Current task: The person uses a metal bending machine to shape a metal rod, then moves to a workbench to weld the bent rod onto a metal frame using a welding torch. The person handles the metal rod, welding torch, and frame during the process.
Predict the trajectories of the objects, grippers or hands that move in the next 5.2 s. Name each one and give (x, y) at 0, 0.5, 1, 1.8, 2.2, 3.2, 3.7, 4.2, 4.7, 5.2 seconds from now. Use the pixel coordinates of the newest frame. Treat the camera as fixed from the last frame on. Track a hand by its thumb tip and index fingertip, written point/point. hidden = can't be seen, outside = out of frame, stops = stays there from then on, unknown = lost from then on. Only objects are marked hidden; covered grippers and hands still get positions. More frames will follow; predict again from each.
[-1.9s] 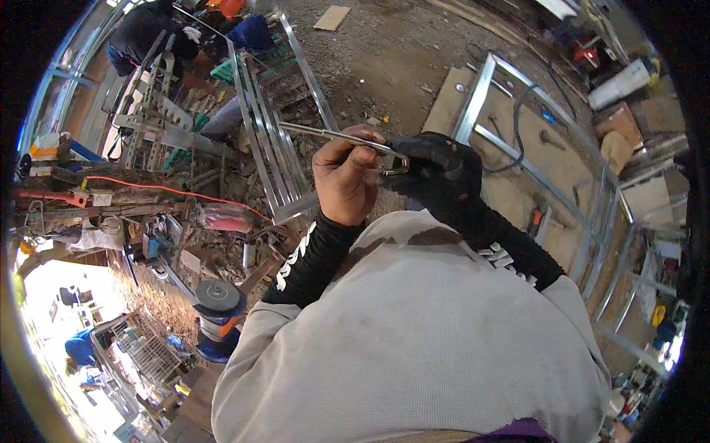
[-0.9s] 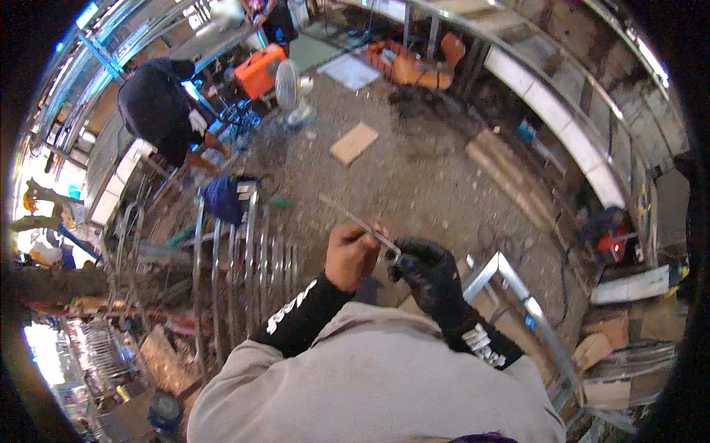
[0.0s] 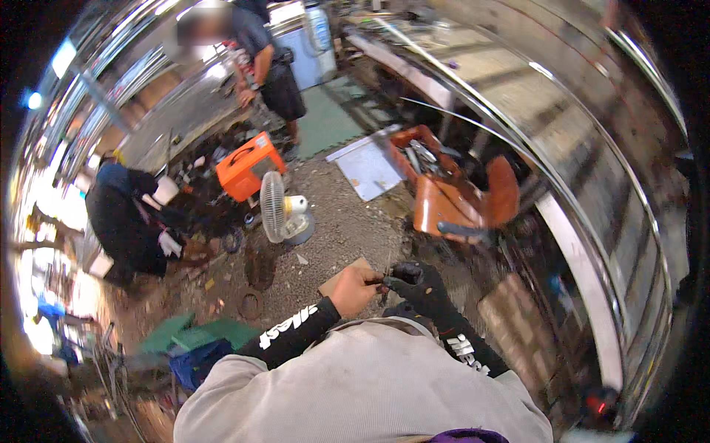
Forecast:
bent metal rod: (383, 284) (352, 123) (348, 63) (337, 35) (344, 33) (351, 34) (350, 37) stops
left hand: (381, 288)/(382, 283) (341, 147)/(343, 145) (338, 70)/(335, 66) (331, 38)/(331, 40) (341, 36)/(341, 38) (351, 35)/(357, 36) (351, 38)/(355, 38) stops
right hand: (390, 281)/(392, 272) (355, 122)/(355, 127) (355, 74)/(352, 73) (344, 36)/(343, 37) (348, 36)/(351, 35) (347, 38)/(349, 38) (346, 43)/(350, 41) stops

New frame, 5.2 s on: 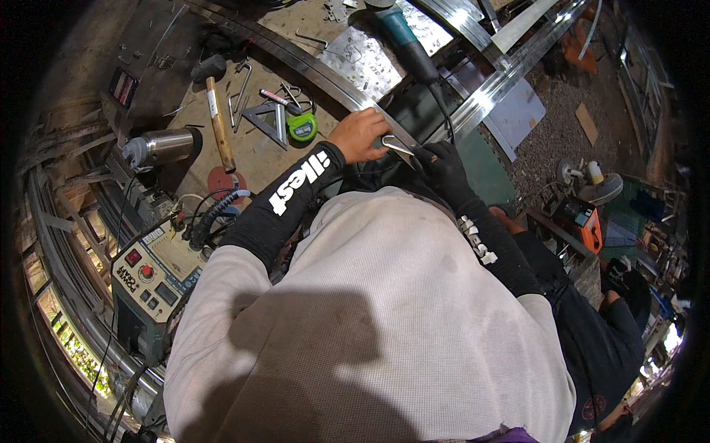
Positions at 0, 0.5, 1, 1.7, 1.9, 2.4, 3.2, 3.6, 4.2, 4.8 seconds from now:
bent metal rod: (403, 150) (405, 149) (412, 151) (417, 153) (416, 155) (419, 156) stops
white and red marker pen: (277, 99) (277, 99) (271, 91) (463, 152) (488, 151) (505, 141) (473, 142) (464, 142) stops
left hand: (384, 148)/(386, 132) (389, 149)/(392, 131) (286, 94)/(274, 97) (419, 160)/(420, 142) (401, 156)/(405, 143) (409, 158)/(413, 148) stops
right hand: (423, 163)/(417, 148) (422, 162)/(420, 147) (469, 151)/(478, 133) (459, 169)/(456, 158) (468, 170)/(467, 163) (479, 159)/(475, 152) (446, 151)/(444, 144) (440, 151)/(440, 146) stops

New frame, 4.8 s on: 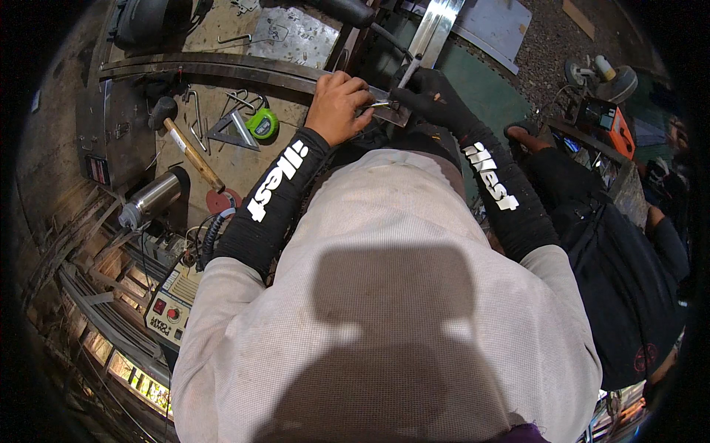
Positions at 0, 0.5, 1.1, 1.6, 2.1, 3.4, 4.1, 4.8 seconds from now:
white and red marker pen: (408, 74) (409, 74) (415, 74) (438, 104) (457, 98) (317, 97) (331, 133) (431, 86)
left hand: (369, 111)/(367, 98) (369, 111)/(369, 99) (371, 113)/(371, 96) (348, 116)/(343, 91) (326, 100)/(315, 87) (313, 88)/(310, 77) (277, 111)/(256, 101) (377, 134)/(360, 125)
right hand: (395, 93)/(398, 87) (396, 92)/(398, 86) (401, 90)/(403, 82) (415, 96)/(413, 80) (435, 89)/(432, 76) (278, 83)/(264, 72) (294, 122)/(261, 103) (343, 97)/(321, 85)

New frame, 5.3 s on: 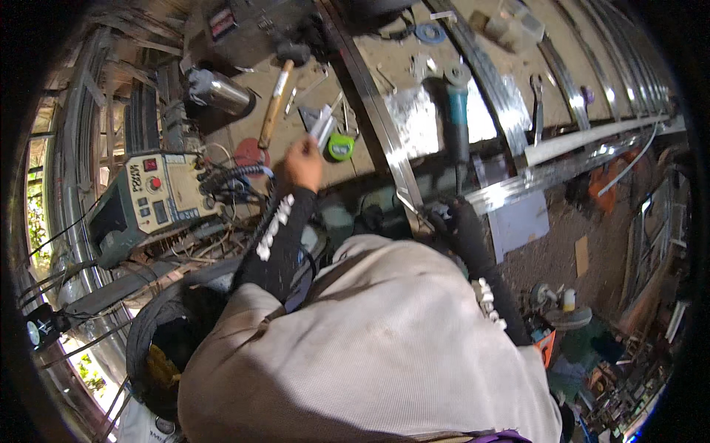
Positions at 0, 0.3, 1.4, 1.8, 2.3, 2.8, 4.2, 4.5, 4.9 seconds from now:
bent metal rod: (413, 207) (407, 202) (369, 165) (377, 118) stops
white and red marker pen: (317, 128) (299, 127) stops
teal angle grinder: (458, 113) (458, 113) (459, 126) (489, 148) (482, 148) (457, 137) (436, 142) stops
left hand: (318, 142)/(315, 144) (348, 161)/(342, 146) (357, 175)/(356, 175) (367, 122)/(365, 121) (370, 123)/(370, 119) (372, 125)/(374, 121) stops
right hand: (432, 215)/(438, 197) (426, 223)/(430, 214) (455, 133)/(445, 134) (486, 158)/(477, 148) (508, 140)/(480, 141) (468, 130)/(457, 139) (441, 133)/(435, 141) stops

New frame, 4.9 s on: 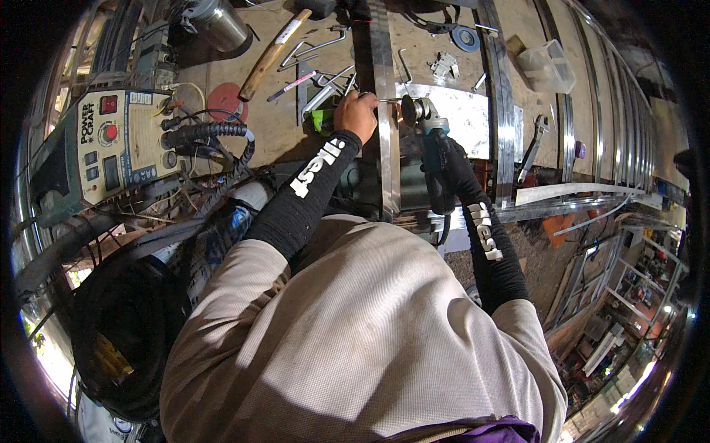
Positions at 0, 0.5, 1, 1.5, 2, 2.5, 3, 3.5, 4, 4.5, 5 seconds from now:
right hand: (440, 139)/(428, 143) (444, 133)/(430, 140) (433, 149)/(433, 136) (441, 138)/(430, 142) (441, 138)/(431, 140) (434, 147)/(433, 136) (441, 137)/(430, 139) (436, 151)/(439, 133) (430, 158)/(433, 135) (437, 142)/(433, 136) (435, 143)/(431, 139)

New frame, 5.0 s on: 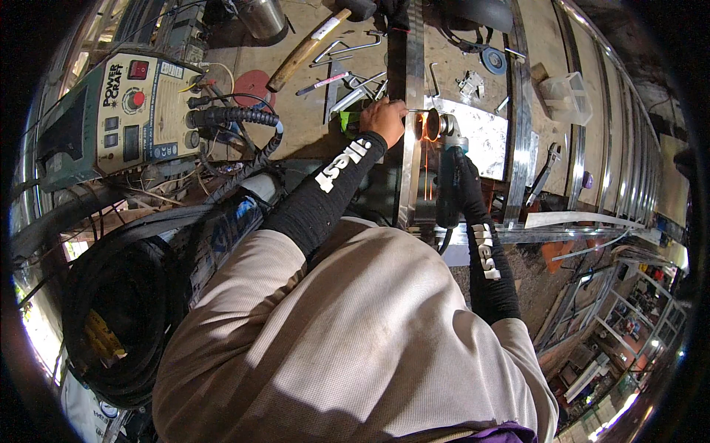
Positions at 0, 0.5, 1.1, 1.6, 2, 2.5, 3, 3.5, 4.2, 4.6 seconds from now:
right hand: (453, 158)/(448, 154) (451, 164)/(456, 146) (445, 172)/(451, 150) (451, 168)/(451, 154) (447, 165)/(449, 154) (455, 159)/(453, 151) (454, 160)/(449, 155) (454, 159)/(447, 157) (449, 162)/(448, 157) (443, 172)/(448, 154)

